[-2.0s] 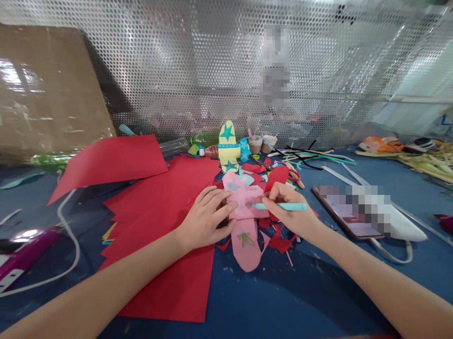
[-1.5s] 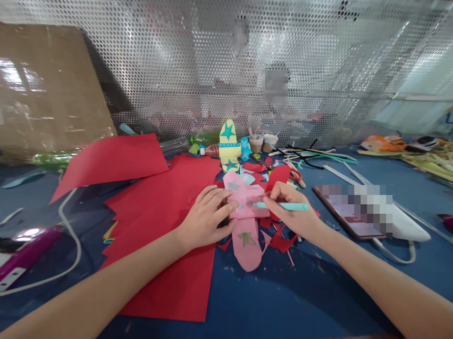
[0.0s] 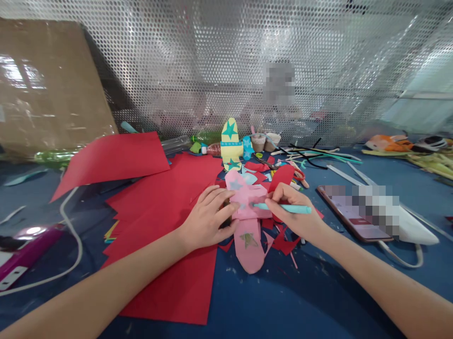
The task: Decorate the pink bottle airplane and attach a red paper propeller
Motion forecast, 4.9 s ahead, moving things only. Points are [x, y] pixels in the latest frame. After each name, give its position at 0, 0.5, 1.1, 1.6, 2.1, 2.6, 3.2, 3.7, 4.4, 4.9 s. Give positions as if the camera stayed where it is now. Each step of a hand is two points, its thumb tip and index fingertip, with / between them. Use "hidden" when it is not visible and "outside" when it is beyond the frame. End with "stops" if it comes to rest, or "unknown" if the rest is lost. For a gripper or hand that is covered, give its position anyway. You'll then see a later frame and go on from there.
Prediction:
light blue marker pen: [283, 208] [283, 208] [282, 209] [283, 209] [282, 209] [281, 210] [282, 209] [282, 210] [284, 209] [300, 198]
right hand: [266, 201]/[281, 207] [265, 202]/[279, 207] [265, 202]/[280, 208] [265, 203]/[280, 209] [265, 204]/[280, 209] [264, 205]/[280, 209] [264, 204]/[279, 208] [265, 204]/[281, 210] [267, 202]/[281, 208] [283, 188]/[287, 199]

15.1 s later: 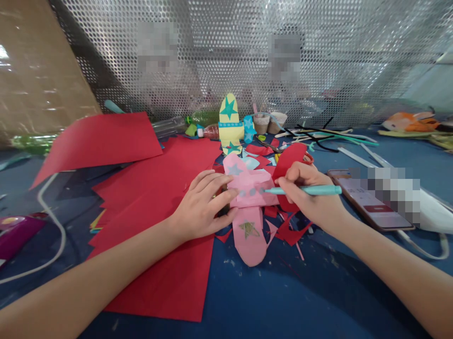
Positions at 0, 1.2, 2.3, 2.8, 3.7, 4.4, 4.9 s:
light blue marker pen: [304, 190] [311, 183] stops
right hand: [279, 181]/[296, 191] [286, 171]/[307, 183] [283, 171]/[304, 184] stops

